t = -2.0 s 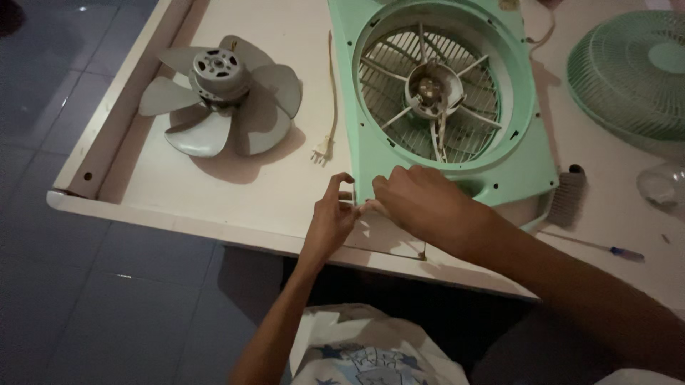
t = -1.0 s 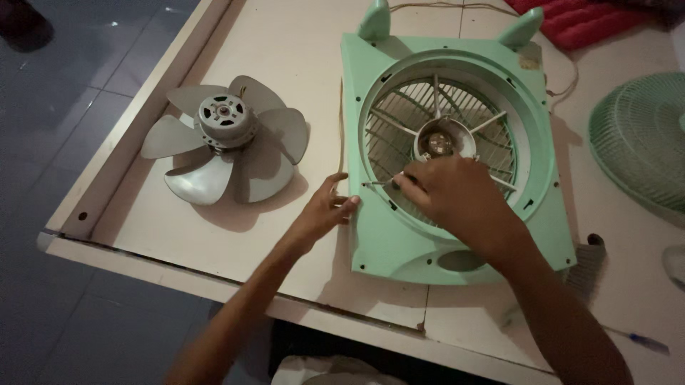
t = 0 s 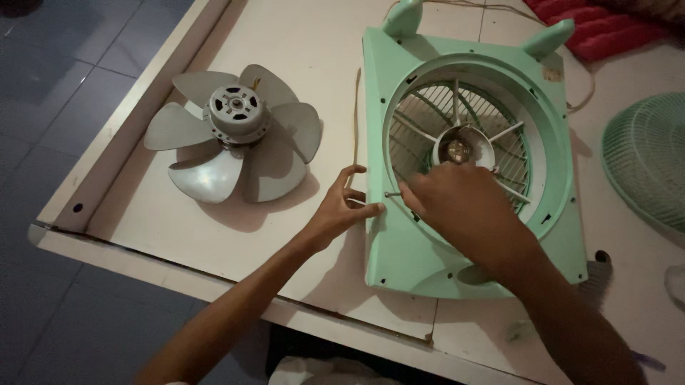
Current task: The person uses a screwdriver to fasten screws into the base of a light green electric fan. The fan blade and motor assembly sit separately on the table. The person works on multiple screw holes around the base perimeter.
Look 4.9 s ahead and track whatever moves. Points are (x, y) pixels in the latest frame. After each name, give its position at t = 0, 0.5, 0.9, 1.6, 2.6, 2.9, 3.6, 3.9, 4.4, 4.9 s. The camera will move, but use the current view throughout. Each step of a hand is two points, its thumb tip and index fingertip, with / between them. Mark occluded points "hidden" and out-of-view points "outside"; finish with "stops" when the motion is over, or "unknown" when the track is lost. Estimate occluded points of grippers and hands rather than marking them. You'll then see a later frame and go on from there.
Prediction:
dark-handled screwdriver: (404, 194) (399, 192) (390, 196) (388, 196) hidden hidden hidden hidden (398, 196) (395, 197)
right hand: (413, 198)/(424, 189) (398, 203)/(402, 191) (388, 197)/(410, 196) (406, 206)/(398, 194) (381, 178)/(391, 202) (385, 197)/(414, 193) (407, 216)/(379, 202) (381, 197)/(413, 195) (396, 202)/(400, 195) (398, 199)/(412, 190)

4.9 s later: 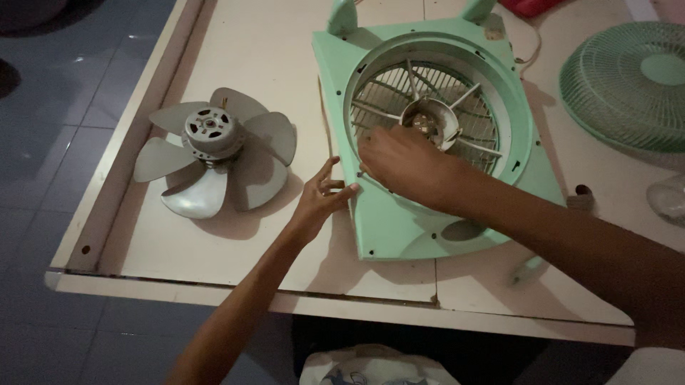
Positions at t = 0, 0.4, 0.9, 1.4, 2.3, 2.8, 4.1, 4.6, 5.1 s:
left hand: (354, 186)/(336, 158) (354, 186)/(337, 156) (355, 186)/(336, 157) (353, 185)/(334, 156) (354, 185)/(336, 157) (353, 186)/(334, 158) (353, 185)/(335, 158) (354, 189)/(338, 160) (357, 187)/(350, 176)
right hand: (367, 170)/(379, 159) (357, 180)/(367, 152) (366, 169)/(369, 160) (368, 163)/(375, 157) (362, 168)/(374, 159) (359, 175)/(376, 158) (363, 172)/(391, 173) (359, 182)/(378, 163) (351, 186)/(356, 151)

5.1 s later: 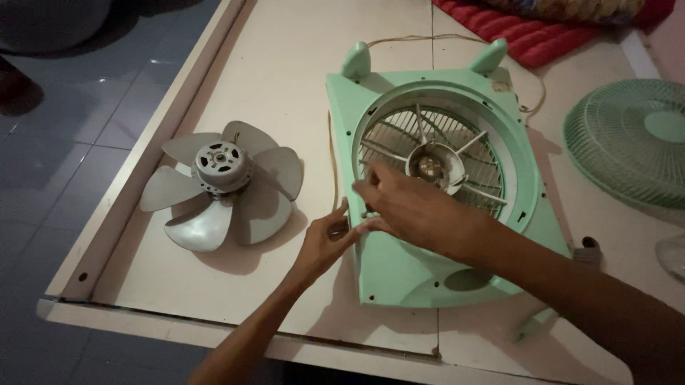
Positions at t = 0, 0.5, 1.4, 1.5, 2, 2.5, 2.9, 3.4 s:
right hand: (360, 232)/(366, 197) (384, 221)/(362, 209) (373, 210)/(391, 204) (384, 209)/(374, 193) (380, 209)/(377, 193) (383, 208)/(375, 193) (373, 213)/(388, 191) (371, 219)/(379, 202)

